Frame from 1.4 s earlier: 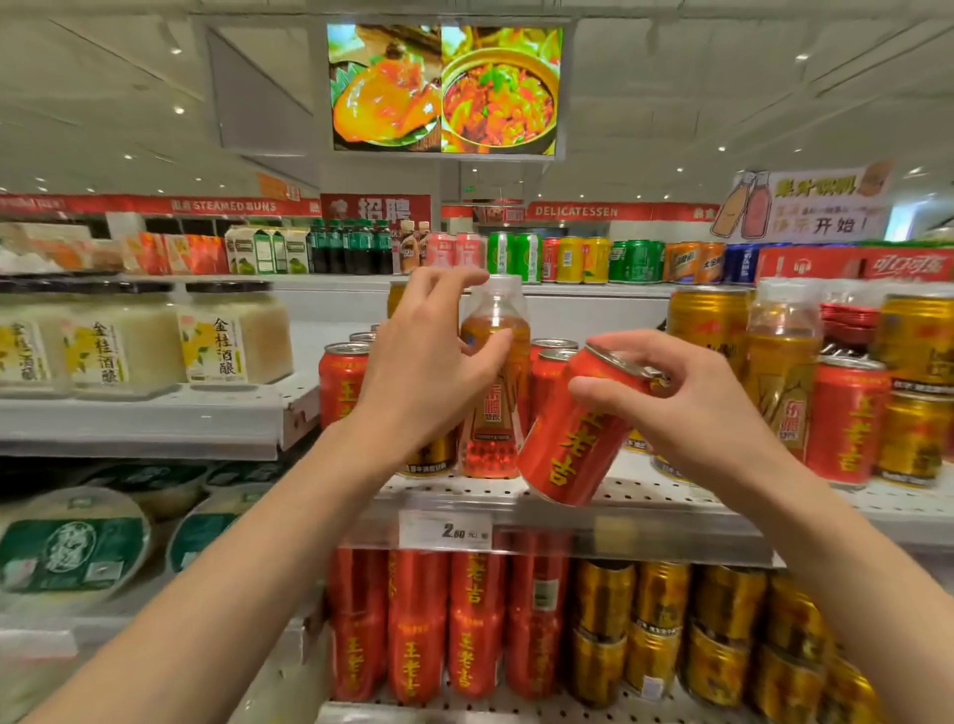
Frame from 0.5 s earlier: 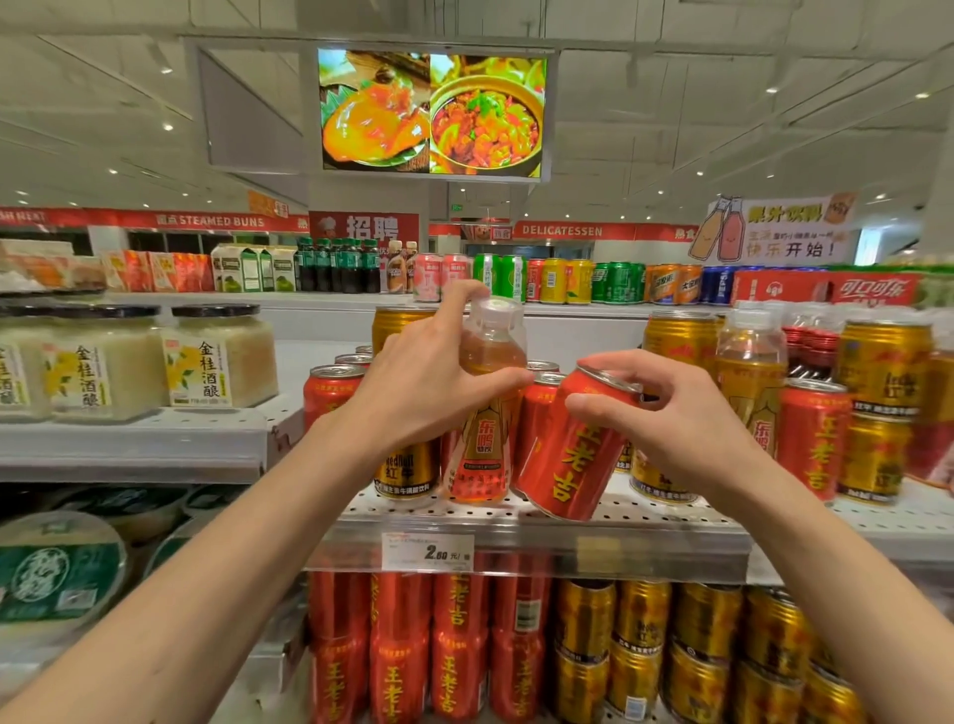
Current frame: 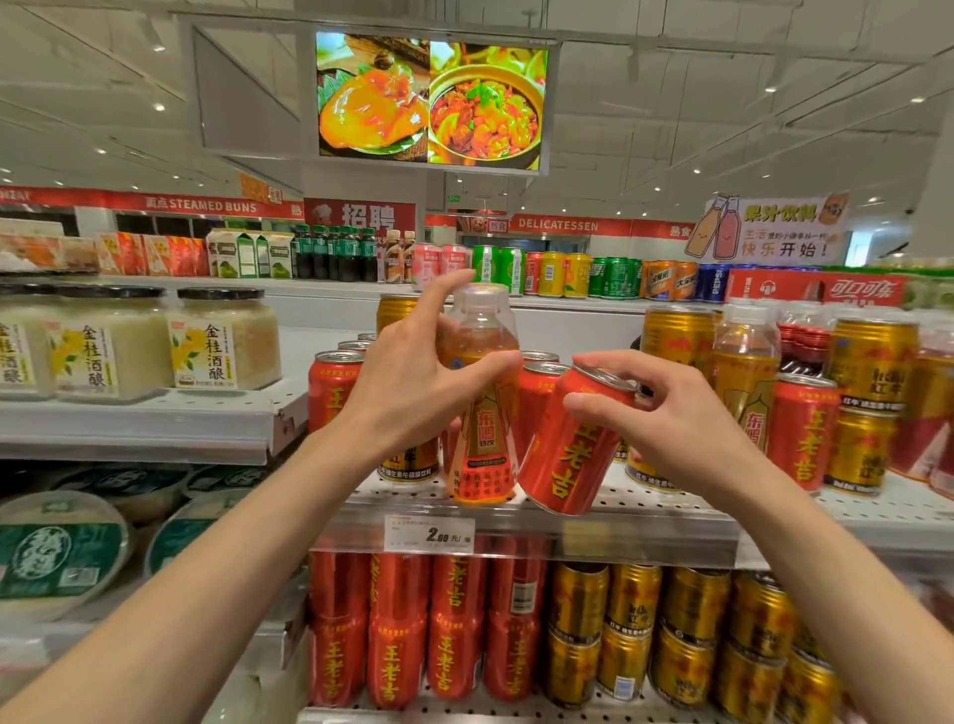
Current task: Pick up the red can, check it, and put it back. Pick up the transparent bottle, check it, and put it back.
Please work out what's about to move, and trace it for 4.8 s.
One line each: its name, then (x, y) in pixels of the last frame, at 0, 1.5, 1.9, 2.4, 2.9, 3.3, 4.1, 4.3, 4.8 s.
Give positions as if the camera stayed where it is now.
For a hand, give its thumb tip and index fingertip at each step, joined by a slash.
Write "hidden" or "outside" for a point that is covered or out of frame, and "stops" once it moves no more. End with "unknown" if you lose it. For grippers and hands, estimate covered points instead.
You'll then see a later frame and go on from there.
red herbal tea can: (575, 439) (474, 419) stops
transparent bottle of amber drink: (481, 396) (360, 413) (360, 430) (423, 539) (783, 632) outside outside outside outside
left hand: (517, 352)/(471, 264) (383, 356)/(331, 272) (363, 364)/(315, 295) (404, 479)/(365, 417) (816, 579)/(733, 487) outside outside outside outside
right hand: (578, 395)/(572, 352) (451, 398)/(464, 352) (392, 493)/(422, 422) (420, 655)/(453, 541) outside/(825, 631) outside outside outside outside

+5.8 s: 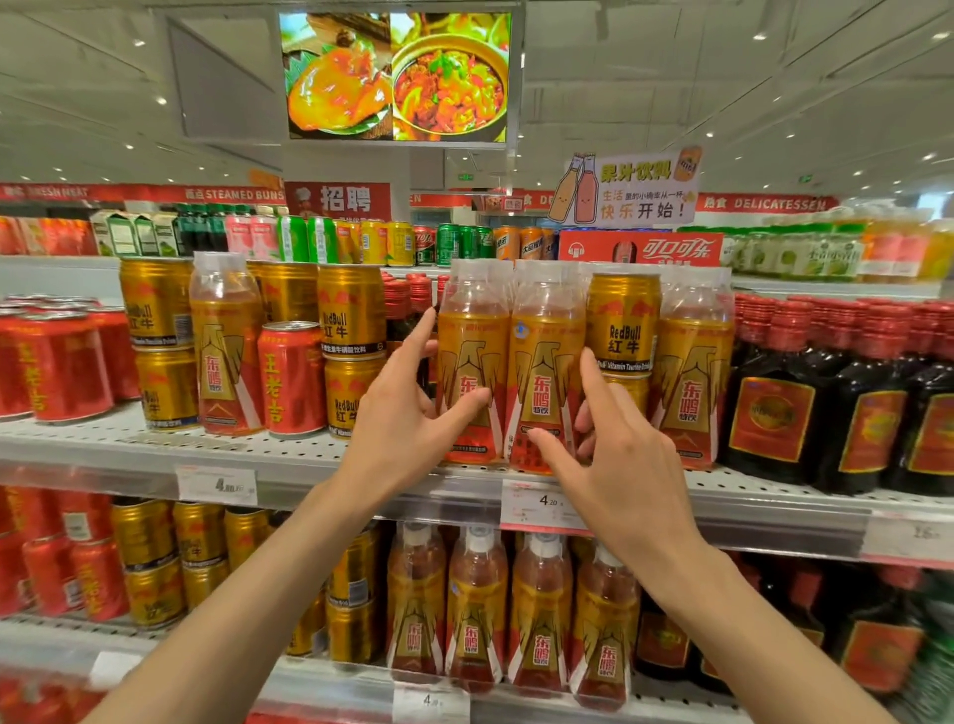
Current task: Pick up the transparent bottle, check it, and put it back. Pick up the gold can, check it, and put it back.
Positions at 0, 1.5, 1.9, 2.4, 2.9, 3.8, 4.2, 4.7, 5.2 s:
gold Red Bull can: (622, 322) (622, 322) (620, 323) (628, 317) (653, 374) (277, 475) (191, 421) (318, 389) (322, 398)
left hand: (484, 385)/(425, 298) (559, 348)/(557, 305) (559, 353)/(565, 309) (568, 351)/(568, 306) (615, 399)/(604, 370) (160, 489)/(214, 463) (79, 450)/(150, 412) (256, 409)/(278, 381) (267, 362)/(272, 308)
right hand: (530, 432)/(591, 344) (627, 292)/(642, 246) (606, 280)/(633, 272) (627, 265)/(667, 276) (702, 315)/(704, 350) (276, 423)/(290, 420) (152, 357)/(194, 355) (290, 333)/(318, 329) (297, 343)/(324, 338)

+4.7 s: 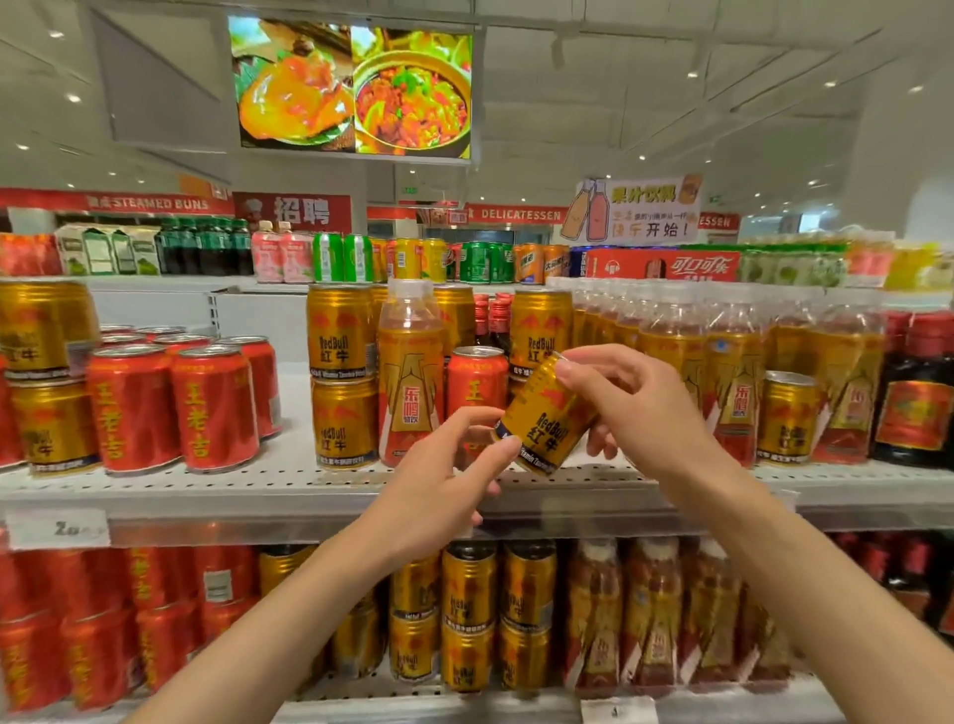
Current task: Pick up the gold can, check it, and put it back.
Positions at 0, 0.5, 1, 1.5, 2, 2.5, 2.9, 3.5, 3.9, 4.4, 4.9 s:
gold Red Bull can: (550, 413) (552, 422) (557, 426) (562, 426) (484, 420) (475, 419) stops
red herbal tea can: (477, 391) (477, 391) (481, 405) (473, 407) (393, 424) (388, 427) (388, 426) (389, 430) (401, 458) (189, 475) outside
left hand: (517, 437)/(511, 408) (494, 389)/(480, 334) (506, 397)/(476, 363) (502, 404)/(464, 327) (410, 414)/(390, 337) (407, 413)/(383, 341) (406, 411)/(383, 340) (397, 405)/(371, 349) (392, 427)/(369, 382) (119, 446)/(151, 393) outside
right hand: (564, 361)/(562, 354) (559, 370)/(566, 363) (558, 374)/(565, 368) (558, 378)/(569, 368) (463, 387)/(481, 374) (464, 424)/(472, 372) (464, 418)/(472, 374) (448, 436)/(455, 391) (412, 504)/(420, 435) (129, 534)/(200, 452) outside

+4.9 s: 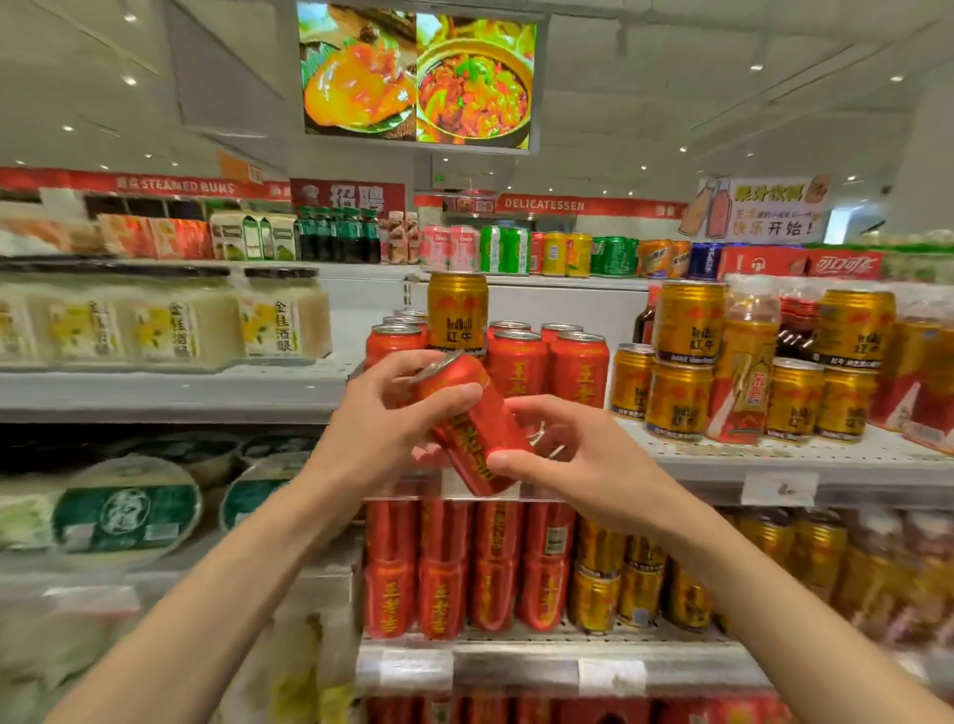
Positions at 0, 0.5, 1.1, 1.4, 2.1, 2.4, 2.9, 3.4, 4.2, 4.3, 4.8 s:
red herbal tea can: (473, 422) (413, 398) (396, 389) (399, 394) (427, 393) (421, 393) (400, 392) (372, 397) (416, 391) (434, 388) (455, 386)
gold Red Bull can: (458, 312) (458, 312) (457, 313) (460, 316) (522, 294) stops
gold Red Bull can: (461, 395) (461, 395) (461, 395) (461, 395) (461, 395) (461, 395) (461, 395) (452, 394) (506, 412) (522, 422) (546, 431)
left hand: (469, 389)/(453, 360) (424, 355)/(392, 318) (411, 348)/(378, 303) (414, 358)/(381, 312) (447, 359)/(416, 319) (440, 354)/(409, 313) (418, 349)/(385, 306) (388, 352)/(353, 309) (438, 363)/(414, 321) (460, 362)/(437, 323) (479, 351)/(461, 324)
right hand: (493, 457)/(495, 402) (475, 383)/(479, 355) (437, 303)/(464, 267) (443, 300)/(468, 269) (514, 273)/(538, 236) (509, 285)/(543, 232) (480, 351)/(491, 334) (428, 389)/(461, 365) (492, 400)/(529, 373) (509, 410)/(544, 382) (535, 420)/(570, 392)

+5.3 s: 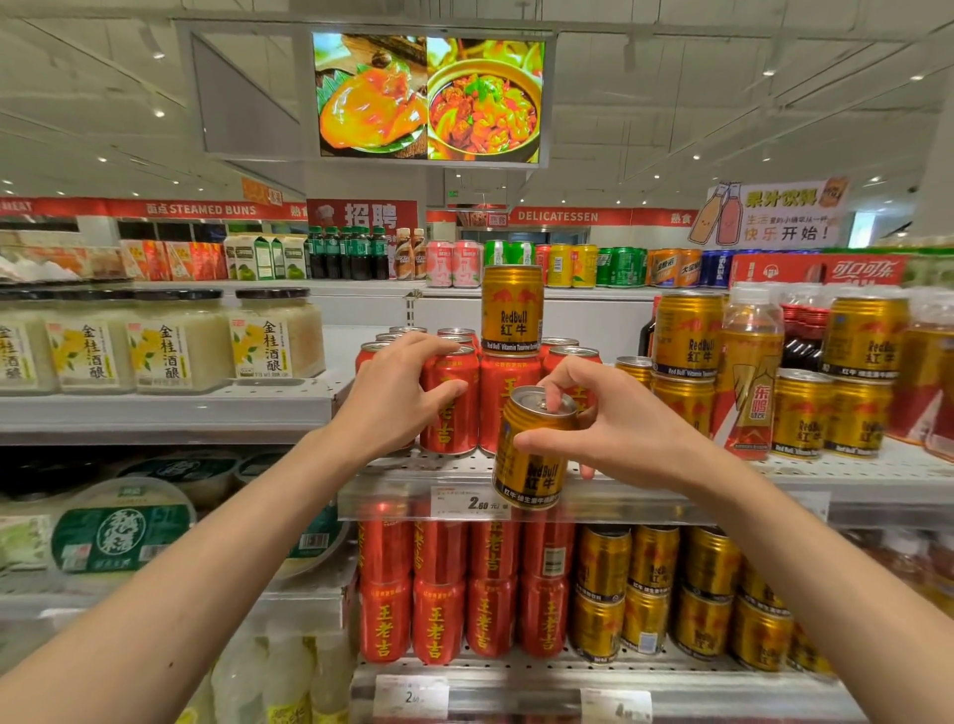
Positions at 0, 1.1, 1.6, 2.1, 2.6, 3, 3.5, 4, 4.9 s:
gold Red Bull can: (534, 448) (671, 473) (896, 428) (868, 341) (831, 335) (810, 335) stops
transparent bottle of amber drink: (747, 373) (747, 373) (747, 373) (747, 373) (747, 373) (747, 373) (747, 373) (747, 373) (786, 378)
left hand: (468, 378)/(458, 339) (608, 477)/(621, 473) (848, 450)/(844, 428) (781, 388)/(771, 354) (773, 392)/(766, 355) (770, 392)/(762, 358) (772, 394)/(762, 359) (754, 376)/(732, 348) (748, 404)/(717, 369)
right hand: (516, 434)/(554, 407) (686, 440)/(717, 441) (927, 401)/(947, 400) (880, 316)/(899, 301) (824, 315)/(837, 292) (817, 327)/(815, 288) (825, 329)/(824, 288) (823, 311)/(815, 281) (801, 302)/(797, 279)

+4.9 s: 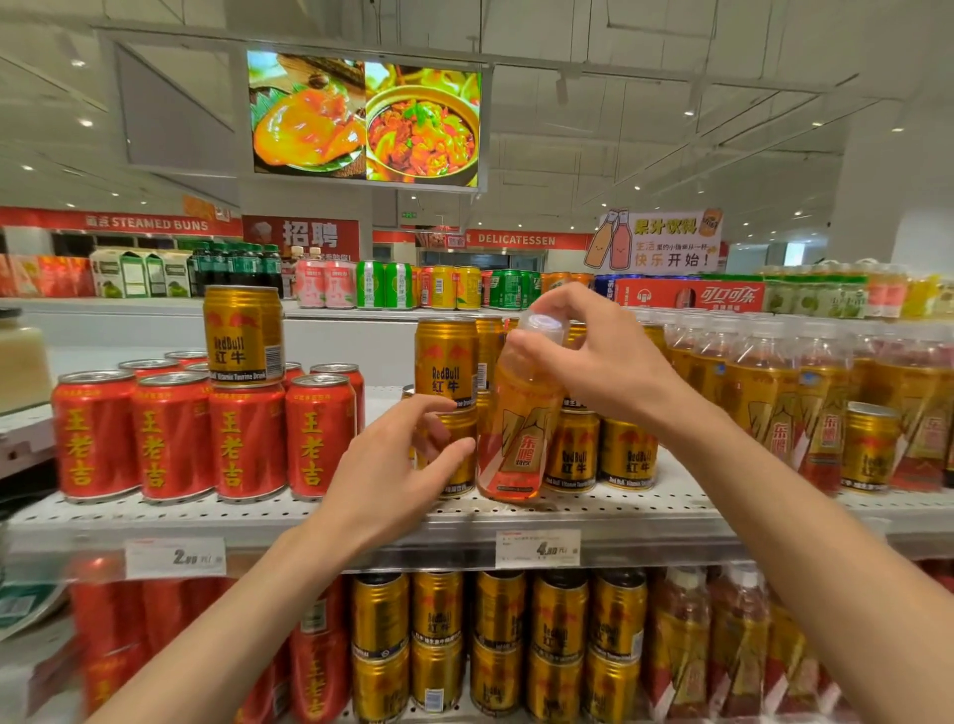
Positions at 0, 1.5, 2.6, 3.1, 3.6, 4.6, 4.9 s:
transparent bottle of amber drink: (523, 409) (876, 569) (935, 462) (934, 464) (850, 443) (914, 424) (906, 418)
gold Red Bull can: (871, 446) (871, 446) hidden hidden (878, 449) outside outside
left hand: (473, 438)/(458, 400) outside/(836, 532) outside/(928, 462) outside/(918, 448) outside/(837, 438) outside/(887, 389) outside/(877, 374)
right hand: (510, 329)/(529, 305) outside outside outside/(946, 352) (891, 432)/(877, 411) outside outside

